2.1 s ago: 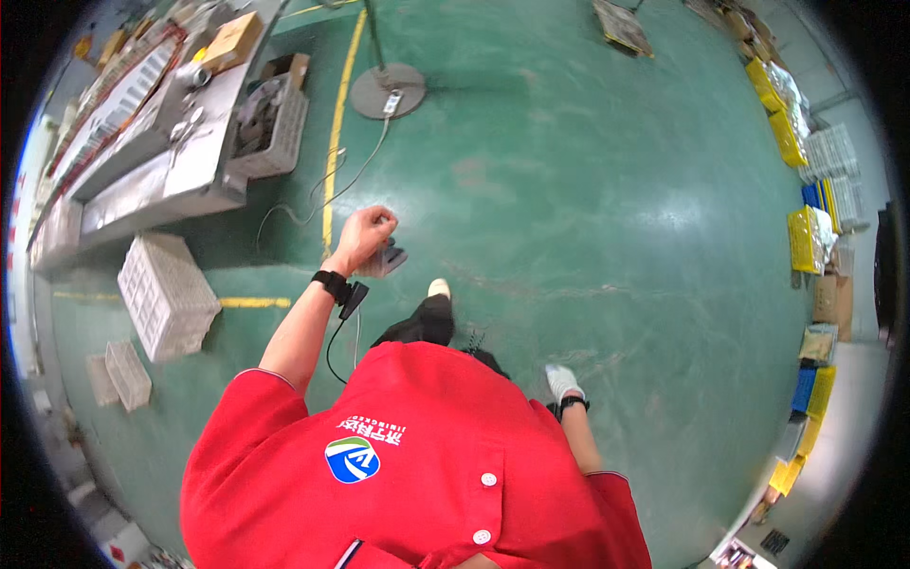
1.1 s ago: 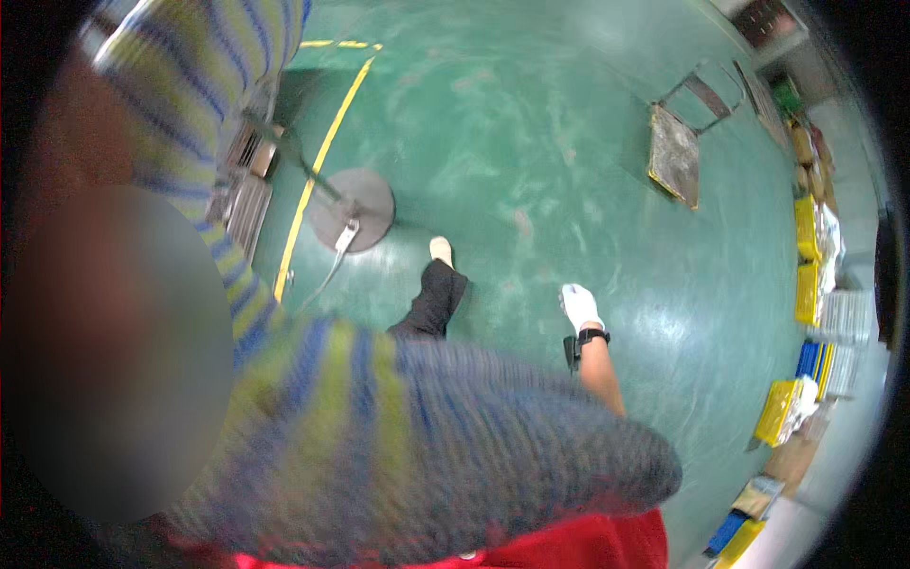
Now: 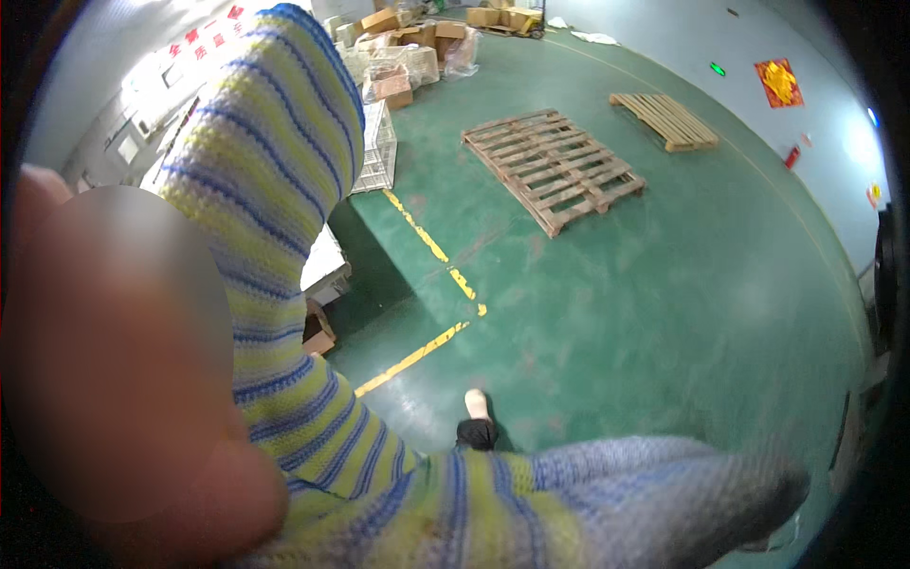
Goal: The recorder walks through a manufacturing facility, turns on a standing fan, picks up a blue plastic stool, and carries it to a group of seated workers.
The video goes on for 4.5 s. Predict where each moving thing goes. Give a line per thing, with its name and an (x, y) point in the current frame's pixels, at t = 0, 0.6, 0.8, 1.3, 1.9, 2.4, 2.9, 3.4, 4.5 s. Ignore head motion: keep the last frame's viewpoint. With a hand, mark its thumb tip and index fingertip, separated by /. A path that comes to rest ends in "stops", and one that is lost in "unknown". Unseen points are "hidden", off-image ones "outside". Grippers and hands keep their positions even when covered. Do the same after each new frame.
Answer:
striped knit work glove with grey fingers: (370, 477) (453, 95) (441, 173) (405, 240) (398, 127) (406, 98) (450, 53) (487, 37) (512, 37)
left hand: (373, 206)/(228, 44) (437, 89)/(431, 64) (435, 164)/(438, 162) (398, 230)/(397, 236) (400, 120)/(400, 122) (404, 94)/(404, 96) (456, 50)/(457, 52) (486, 31)/(488, 33) (477, 31)/(476, 33)
right hand: (619, 446)/(622, 448) (563, 333)/(571, 333) (552, 279)/(565, 281) (488, 147)/(493, 153) (474, 139)/(481, 145) (465, 85)/(467, 89) (467, 54)/(468, 60) (490, 40)/(489, 42) (512, 37)/(512, 37)

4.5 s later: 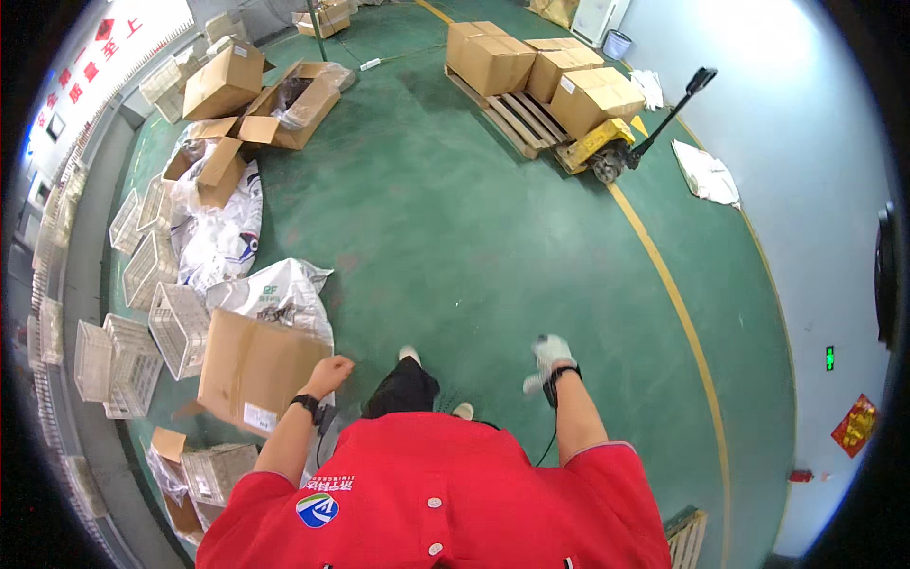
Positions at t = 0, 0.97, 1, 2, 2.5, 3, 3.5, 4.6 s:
striped knit work glove with grey fingers: (539, 373) (506, 143) (507, 126) (466, 28) (453, 3) outside hidden outside
left hand: (356, 359)/(355, 364) (366, 57)/(368, 62) (366, 52)/(367, 57) outside outside (366, 27)/(365, 31) (358, 3)/(358, 8) (391, 11)/(392, 13)
right hand: (533, 385)/(543, 358) (499, 137)/(499, 139) (497, 123)/(496, 123) (460, 25)/(462, 28) outside/(450, 2) (438, 1)/(441, 2) outside outside

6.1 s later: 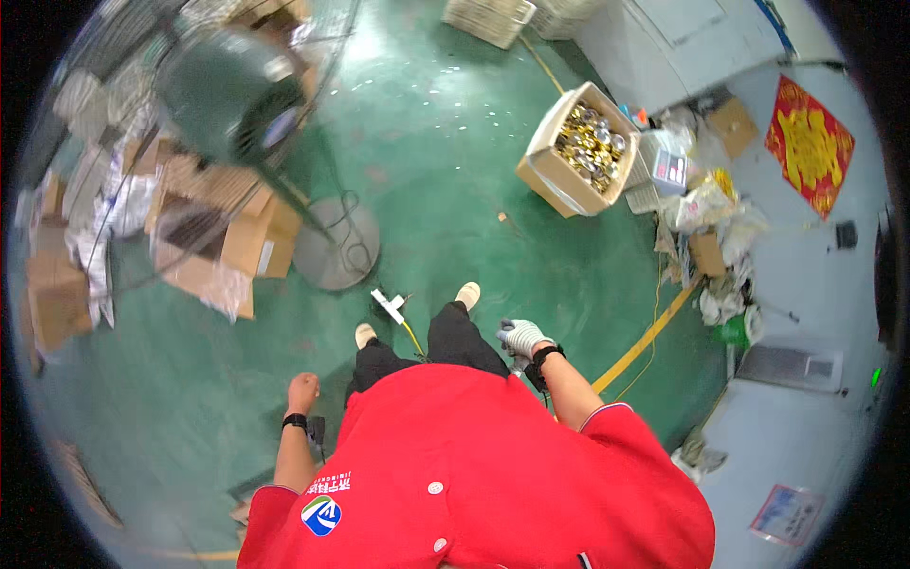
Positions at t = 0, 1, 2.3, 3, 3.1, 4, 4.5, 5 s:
striped knit work glove with grey fingers: (508, 339) hidden hidden hidden hidden hidden hidden (490, 171)
left hand: (315, 374)/(317, 379) (409, 250)/(405, 254) (234, 179)/(208, 172) (230, 167)/(213, 169) (227, 170)/(213, 170) (327, 236)/(313, 235) (355, 241)/(344, 238) (366, 265)/(360, 265)
right hand: (498, 332)/(497, 323) (544, 243)/(546, 244) (479, 187)/(479, 188) (472, 192)/(475, 191) (472, 192)/(475, 191) (474, 200)/(476, 197) (483, 190)/(486, 189) (482, 177)/(485, 176)

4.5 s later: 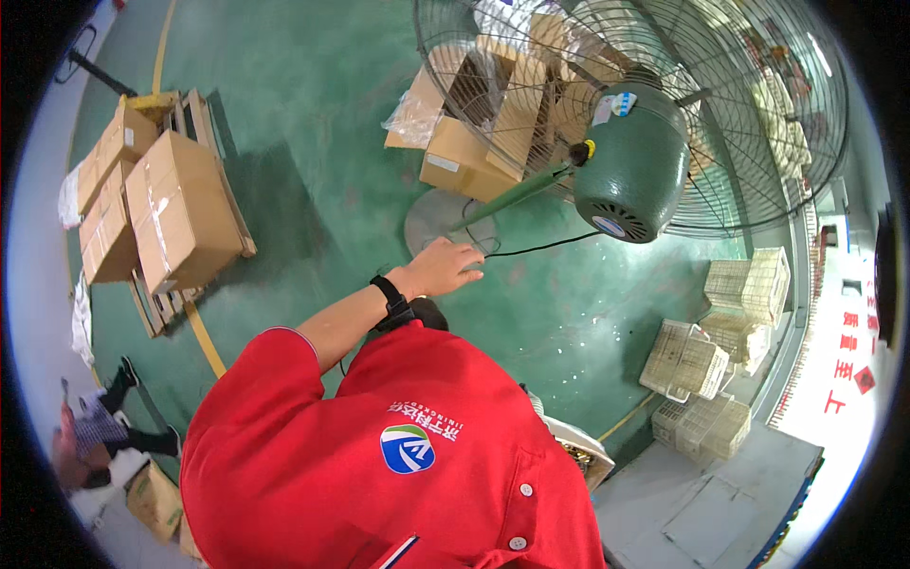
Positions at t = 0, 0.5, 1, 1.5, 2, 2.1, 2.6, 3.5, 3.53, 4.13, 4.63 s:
striped knit work glove with grey fingers: hidden (533, 397) (510, 411) (528, 432) (552, 448) (564, 444) (588, 450) (677, 490) (677, 493) (660, 536) (621, 554)
left hand: (478, 276)/(479, 263) (449, 283)/(447, 275) (475, 249)/(471, 248) (550, 342)/(545, 335) (617, 346)/(611, 340) (639, 348)/(634, 342) (688, 393)/(685, 389) (686, 485)/(682, 484) (686, 487)/(681, 487) (659, 536)/(647, 539) (621, 555)/(609, 557)
right hand: (513, 390)/(513, 392) (527, 389)/(528, 392) (508, 404)/(506, 402) (532, 428)/(527, 426) (560, 442)/(549, 443) (569, 441)/(559, 442) (595, 448)/(586, 449) (678, 496)/(672, 492) (679, 498)/(671, 495) (656, 549)/(658, 542) (612, 566)/(609, 561)

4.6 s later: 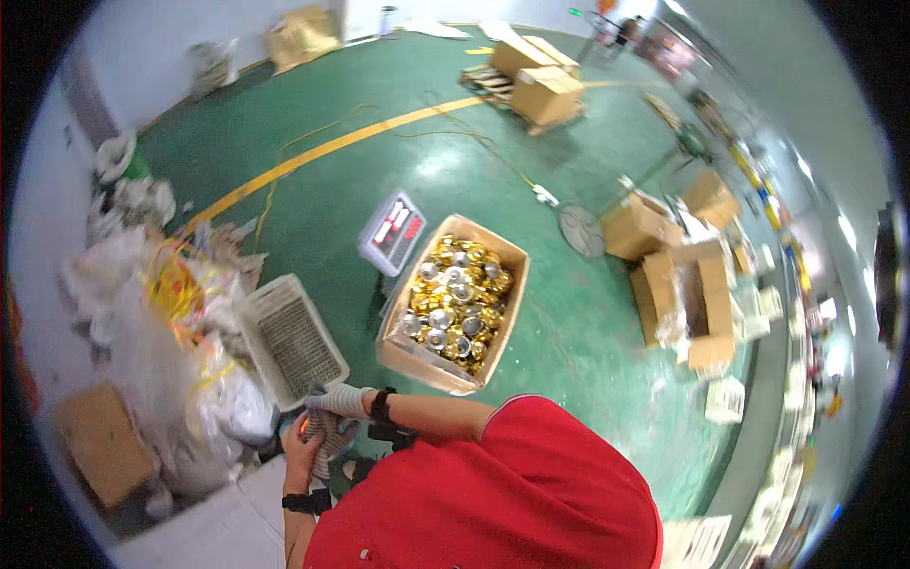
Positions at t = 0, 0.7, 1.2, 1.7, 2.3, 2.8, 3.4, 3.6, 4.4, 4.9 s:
striped knit work glove with grey fingers: (326, 430) (349, 446) (331, 446) (329, 452) (336, 446) (339, 442) (337, 449) (336, 450) (336, 437) (326, 453)
left hand: (321, 432)/(308, 412) (342, 441)/(335, 441) (322, 442)/(315, 449) (322, 445)/(311, 451) (327, 441)/(324, 443) (330, 437)/(323, 440) (329, 445)/(326, 447) (329, 445)/(326, 448) (332, 420)/(329, 429) (319, 444)/(317, 426)
right hand: (304, 400)/(307, 404) (379, 436)/(369, 438) (401, 441)/(393, 440) (386, 440)/(385, 432) (392, 445)/(389, 438) (395, 444)/(392, 436) (388, 449)/(386, 441) (386, 451)/(383, 444) (398, 445)/(395, 441) (403, 432)/(409, 430)

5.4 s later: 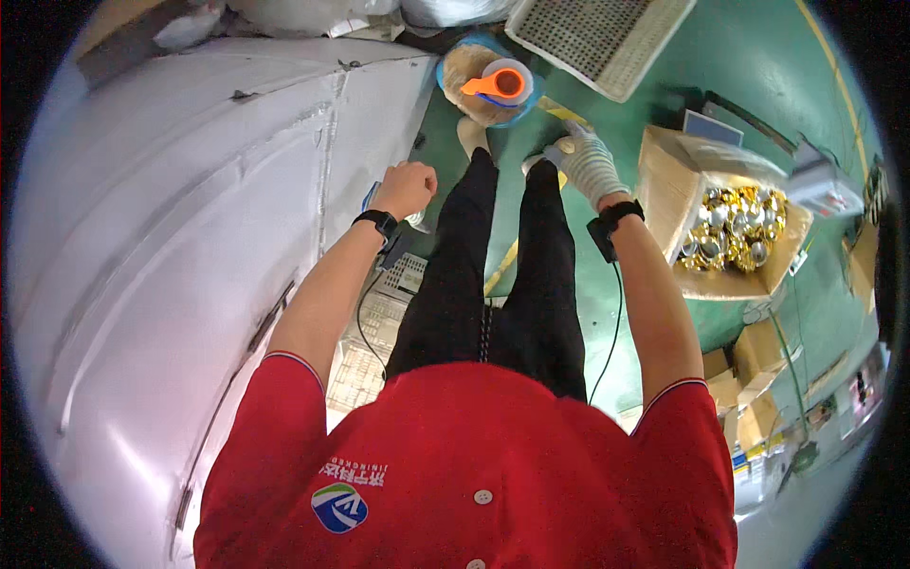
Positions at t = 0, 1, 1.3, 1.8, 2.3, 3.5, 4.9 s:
striped knit work glove with grey fingers: (409, 213) (474, 133) (476, 128) (473, 160) (462, 169) (516, 309) (640, 475)
blue plastic stool with cardboard-covered seat: (486, 83) (486, 90) (496, 93) (494, 127) (486, 130) (585, 231) (618, 431)
orange tape dispenser with tape roll: (499, 84) (509, 78) (537, 78) outside outside (616, 152) hidden
left hand: (424, 188)/(428, 192) (469, 111)/(476, 112) (479, 104)/(489, 107) (475, 131)/(477, 131) (461, 132)/(480, 142) (580, 340)/(612, 286) (630, 483)/(632, 468)
right hand: (549, 152)/(567, 125) (508, 112)/(517, 105) (541, 125)/(557, 123) (512, 9)/outside outside (649, 381)/(633, 335) (575, 497)/(586, 483)

